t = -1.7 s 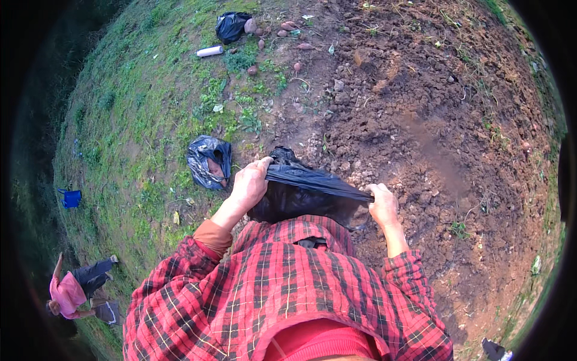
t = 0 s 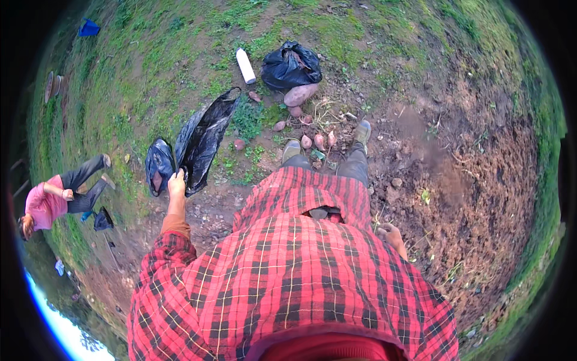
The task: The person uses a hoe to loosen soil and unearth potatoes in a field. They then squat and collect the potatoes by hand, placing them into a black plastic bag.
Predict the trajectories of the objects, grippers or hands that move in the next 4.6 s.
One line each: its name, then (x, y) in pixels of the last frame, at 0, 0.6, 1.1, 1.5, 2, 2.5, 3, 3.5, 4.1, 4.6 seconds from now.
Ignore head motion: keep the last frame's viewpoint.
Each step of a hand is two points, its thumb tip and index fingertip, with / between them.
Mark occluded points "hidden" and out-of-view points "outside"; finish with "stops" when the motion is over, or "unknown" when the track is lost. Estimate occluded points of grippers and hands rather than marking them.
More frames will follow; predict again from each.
black plastic bag: (203, 140) (322, 211) (351, 241) (350, 218) (343, 185) (338, 173) (340, 177) (344, 179) (348, 177) (351, 176)
tapered pink sweet potato: (319, 142) (319, 142) (319, 142) (319, 142) (319, 142) (313, 156) (349, 178) hidden hidden hidden
oval pale sweet potato: (307, 142) (307, 142) (307, 142) (307, 142) (307, 142) (303, 142) (299, 141) (325, 178) stops
long pink sweet potato: hidden (298, 179) (298, 179) (298, 179) (298, 179) (298, 179) (298, 179) (299, 180) (348, 182) (339, 176)
left hand: (176, 171)/(177, 172) (318, 241)/(322, 238) (370, 256)/(370, 248) (383, 225)/(380, 218) (357, 188)/(356, 183) (349, 173)/(348, 169) (358, 173)/(356, 169) (358, 171)/(356, 164) (360, 171)/(359, 166) (365, 176)/(363, 171)
right hand: (372, 231)/(373, 228) (454, 77)/(450, 74) (379, 62)/(372, 60) (332, 53)/(328, 56) (318, 123)/(313, 130) (316, 163)/(310, 161) (305, 143)/(297, 147) (301, 175)/(292, 183) (342, 178)/(334, 177) (341, 181)/(338, 181)

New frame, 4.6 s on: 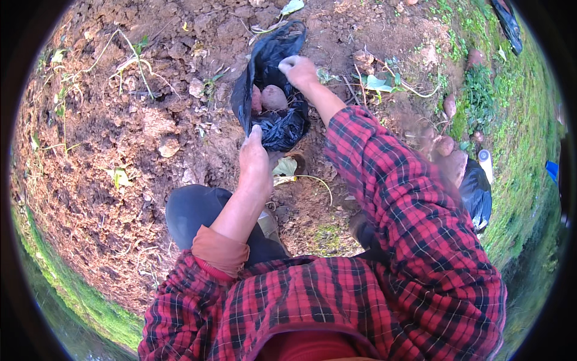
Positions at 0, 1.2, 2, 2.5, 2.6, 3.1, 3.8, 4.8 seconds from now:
black plastic bag: (270, 90) (333, 84) (337, 82) stops
small pointed sweet potato: hidden (381, 72) (336, 102) stops
large round red sweet potato: (444, 145) (444, 145) (440, 139) (448, 164) (436, 161) (430, 176) (421, 170) (420, 168)
left hand: (254, 125)/(264, 126) (302, 104)/(308, 109) (296, 108)/(292, 109) (398, 144)/(393, 101) (425, 184)/(440, 135) (443, 181)/(440, 159) (397, 165)/(381, 155) (418, 180)/(404, 174)
right hand: (278, 66)/(281, 62) (385, 51)/(380, 54) (437, 146)/(443, 128) (463, 164)/(449, 149) (453, 158)/(434, 144) (457, 178)/(435, 161) (439, 165)/(434, 155) (435, 162)/(436, 155)

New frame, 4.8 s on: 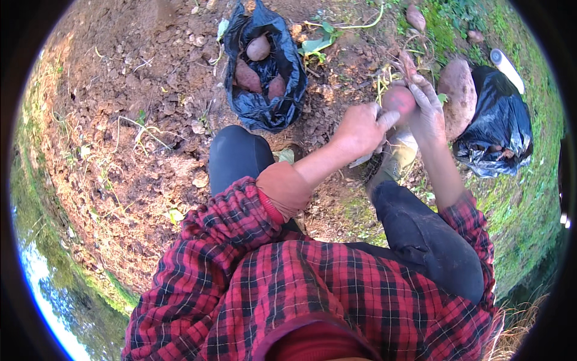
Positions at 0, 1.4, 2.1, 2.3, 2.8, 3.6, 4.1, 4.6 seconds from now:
black plastic bag: (264, 70) (264, 70) (264, 70) (264, 70) (264, 70) (264, 70) (263, 81) (277, 64)
large round red sweet potato: (398, 102) (242, 34) (281, 61) stops
small red sweet potato: (408, 65) (408, 65) (372, 82) (364, 104) (330, 85) (277, 63) hidden hidden
oval pink sweet potato with stem: (416, 17) (416, 17) (411, 41) (401, 77) (397, 95) (412, 77) (274, 71) (273, 75)
left hand: (394, 117)/(379, 118) (281, 43)/(250, 28) (358, 99)/(334, 68) (377, 116)/(363, 86) (400, 200)/(386, 197) (275, 50)/(262, 48) (296, 137)/(287, 123) (316, 107)/(288, 76)
right hand: (411, 87)/(409, 78) (436, 208)/(441, 200) (383, 69)/(378, 67) (378, 87)/(363, 90) (391, 102)/(387, 103) (416, 77)/(413, 61) (269, 64)/(273, 45) (470, 36)/(473, 38)

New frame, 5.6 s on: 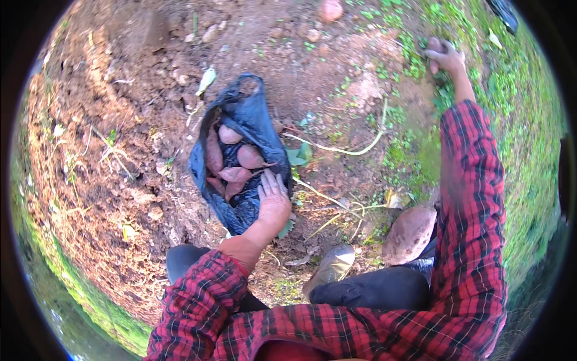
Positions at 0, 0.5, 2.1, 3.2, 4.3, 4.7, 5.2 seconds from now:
black plastic bag: (239, 153) (247, 149) (201, 201) (201, 201) (178, 219) (177, 247) (182, 245)
oval pale sweet potato: (230, 134) (230, 134) (230, 134) (230, 134) (206, 160) (193, 177) (163, 218)
long pink sweet potato: (214, 152) (214, 152) (214, 152) (214, 152) (192, 178) hidden hidden
dusty reddish sweet potato: (435, 47) (257, 172) hidden hidden hidden hidden hidden
round pink sweet potato: (331, 9) (260, 121) (151, 168) (201, 201) (188, 228) (176, 242) (177, 237)
small round pink sweet potato: hidden hidden hidden hidden (226, 241) (219, 234) (212, 225)
left hand: (288, 202)/(275, 175) (290, 191)/(287, 170) (135, 212)/(122, 175) (94, 205)/(99, 208) (187, 245)/(189, 241) (189, 287)/(195, 286) (200, 306)/(206, 303)
right hand: (424, 53)/(439, 40) (249, 155)/(247, 120) (102, 200)/(118, 178) (157, 252)/(161, 242) (183, 53)/(191, 51) (219, 43)/(214, 35) (295, 172)/(299, 154)

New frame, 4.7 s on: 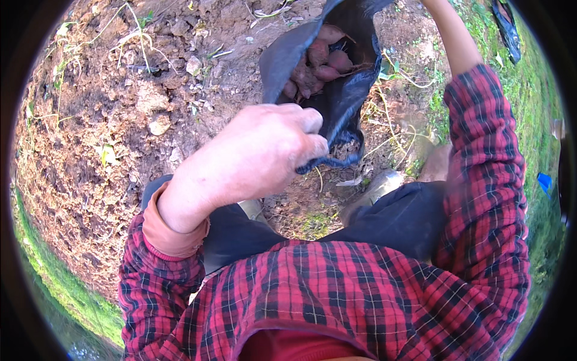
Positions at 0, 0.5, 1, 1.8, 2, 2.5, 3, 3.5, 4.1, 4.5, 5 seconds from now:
black plastic bag: (320, 77) (322, 79) (314, 81) (319, 60) (324, 70) (311, 109) hidden hidden hidden hidden hidden
small round pink sweet potato: (365, 84) (359, 73) (354, 62) hidden hidden hidden hidden hidden hidden hidden hidden
left hand: (290, 157)/(312, 149) (321, 181)/(334, 173) (324, 186)/(327, 179) (351, 200)/(350, 189) (363, 221)/(363, 208) (307, 258)/(304, 250) unknown
right hand: outside (358, 94)/(366, 80) (372, 65)/(358, 36) (366, 7)/outside outside (381, 109)/(384, 104) unknown

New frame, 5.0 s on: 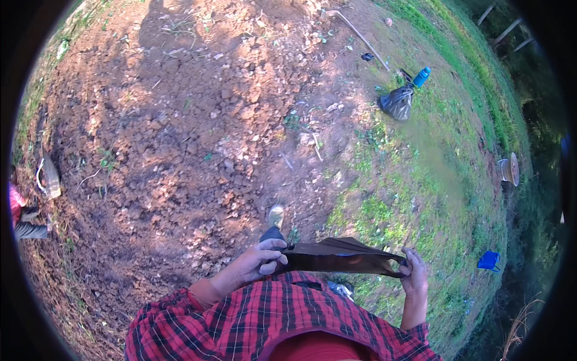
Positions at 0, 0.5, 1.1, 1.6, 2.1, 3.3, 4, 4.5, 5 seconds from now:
black plastic bag: (341, 257) (381, 96) (356, 19) outside outside outside outside outside outside
rounded red sweet potato: hidden hidden (228, 0) (228, 0) (228, 0) hidden (226, 1) outside hidden
left hand: (280, 255)/(286, 246) (344, 87)/(347, 83) (330, 25)/(332, 30) outside outside outside outside stops
right hand: (409, 254)/(406, 249) (431, 113)/(429, 113) (385, 10)/(383, 10) outside outside outside (228, 4)/(228, 1) outside outside

